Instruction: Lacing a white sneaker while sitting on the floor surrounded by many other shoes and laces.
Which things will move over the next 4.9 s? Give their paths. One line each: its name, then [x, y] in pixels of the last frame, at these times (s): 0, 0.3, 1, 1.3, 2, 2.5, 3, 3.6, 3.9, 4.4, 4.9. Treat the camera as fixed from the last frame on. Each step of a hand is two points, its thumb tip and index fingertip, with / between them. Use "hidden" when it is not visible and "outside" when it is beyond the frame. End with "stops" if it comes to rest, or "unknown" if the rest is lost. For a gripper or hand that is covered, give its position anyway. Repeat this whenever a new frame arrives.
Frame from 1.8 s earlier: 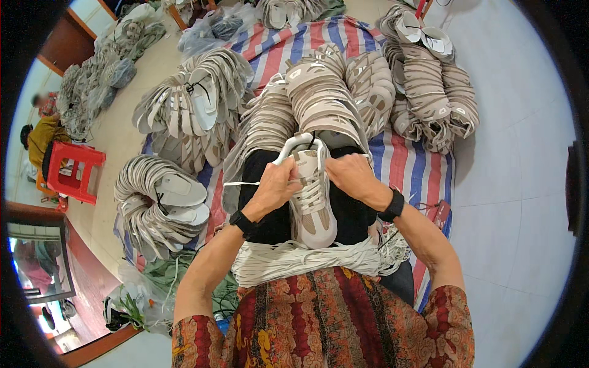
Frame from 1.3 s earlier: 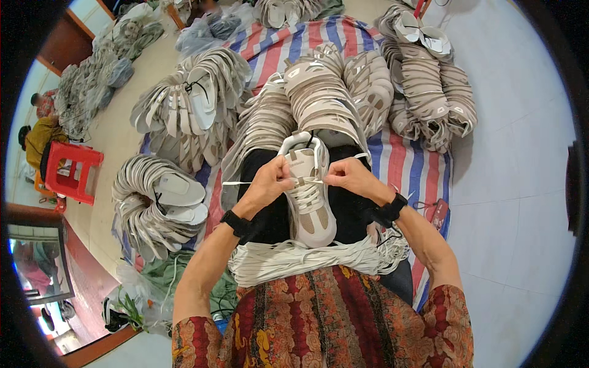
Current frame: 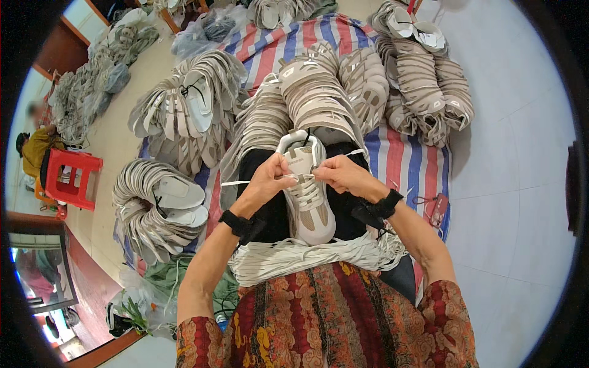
left hand: [295, 180]/[286, 170] [294, 182]/[288, 173] [294, 179]/[284, 171] [291, 176]/[290, 173] [282, 184]/[282, 182] [180, 236]/[182, 239] [138, 268]/[138, 266] [195, 169]/[193, 157] [258, 155]/[262, 152] [309, 157]/[313, 160] [267, 165]/[271, 165]
right hand: [318, 176]/[320, 182] [326, 171]/[328, 166] [318, 176]/[320, 177] [321, 186]/[325, 184] [325, 169]/[328, 167] [433, 147]/[434, 148] [471, 183]/[473, 180] [362, 164]/[366, 149] [327, 173]/[325, 174] [326, 173]/[325, 172] [313, 157]/[310, 152]

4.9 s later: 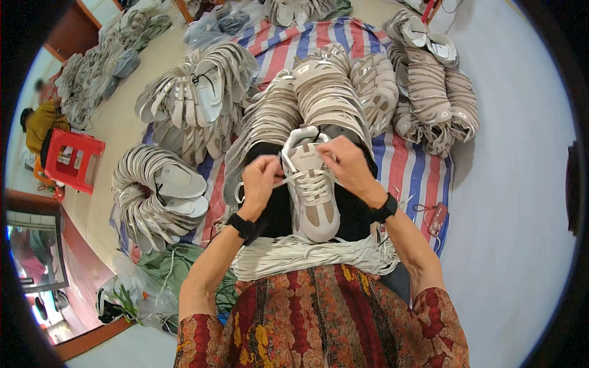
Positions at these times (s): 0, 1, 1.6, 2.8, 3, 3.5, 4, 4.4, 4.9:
left hand: [275, 160]/[279, 160] [293, 178]/[291, 180] [296, 178]/[294, 179] [276, 186]/[273, 177] [284, 164]/[291, 150] [297, 159]/[297, 151] [320, 167]/[320, 164] [256, 155]/[253, 155] [264, 164]/[263, 152]
right hand: [322, 155]/[320, 150] [303, 178]/[303, 174] [424, 110]/[427, 104] [323, 160]/[320, 152] [338, 141]/[336, 131] [336, 151]/[333, 135] [330, 168]/[323, 149] [331, 158]/[322, 146] [339, 196]/[338, 173]

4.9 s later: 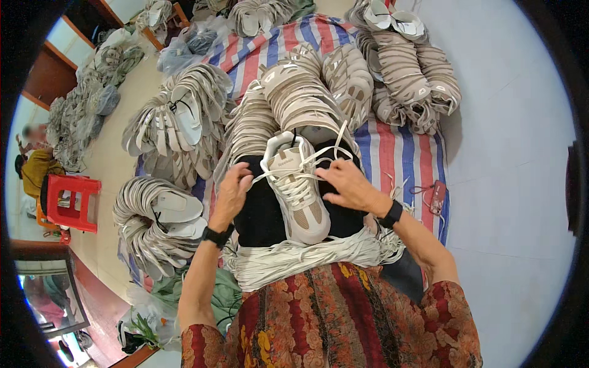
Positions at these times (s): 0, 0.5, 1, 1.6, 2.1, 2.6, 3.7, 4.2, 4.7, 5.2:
left hand: [248, 177]/[246, 166] [262, 175]/[258, 169] [160, 205]/[156, 201] [268, 176]/[268, 179] [182, 248]/[185, 248] [172, 250]/[173, 249] [297, 155]/[302, 155] [269, 183]/[273, 184] [276, 183]/[277, 188] [274, 181]/[276, 187]
right hand: [327, 195]/[320, 172] [336, 159]/[335, 152] [319, 177]/[317, 165] [306, 172]/[308, 170] [433, 110]/[433, 111] [449, 156]/[444, 146] [307, 159]/[313, 159] [280, 170]/[281, 168] [286, 177]/[282, 175] [289, 180]/[280, 176]

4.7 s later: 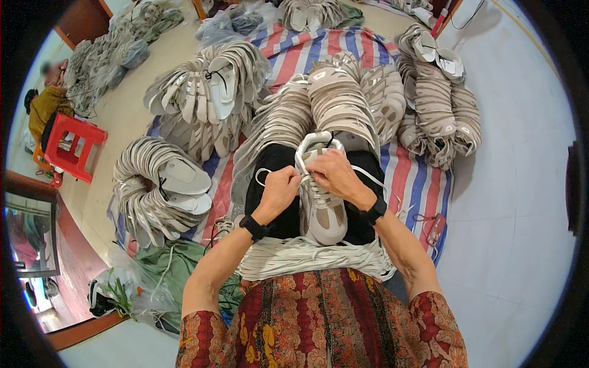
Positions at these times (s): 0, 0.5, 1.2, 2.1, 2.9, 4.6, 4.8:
white shoelace: [318, 192] [319, 192] [326, 182] [323, 183] [329, 185] [324, 179] [322, 181]
left hand: [301, 178]/[301, 183] [299, 176]/[300, 181] [301, 179]/[298, 178] [285, 188]/[282, 181] [331, 164]/[330, 163] [222, 210]/[224, 211] [215, 220]/[216, 219]
right hand: [314, 175]/[310, 171] [315, 178]/[308, 171] [415, 119]/[419, 119] [336, 156]/[338, 154] [344, 169]/[337, 150] [447, 153]/[447, 150] [452, 178]/[454, 171]

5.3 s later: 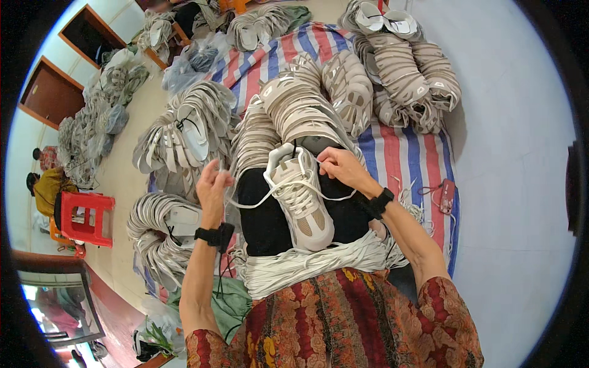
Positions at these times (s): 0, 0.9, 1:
left hand: [222, 173]/[223, 168] [259, 171]/[261, 170] [254, 176]/[257, 175]
right hand: [323, 164]/[319, 163] [302, 155]/[304, 153] [298, 153]/[299, 149]

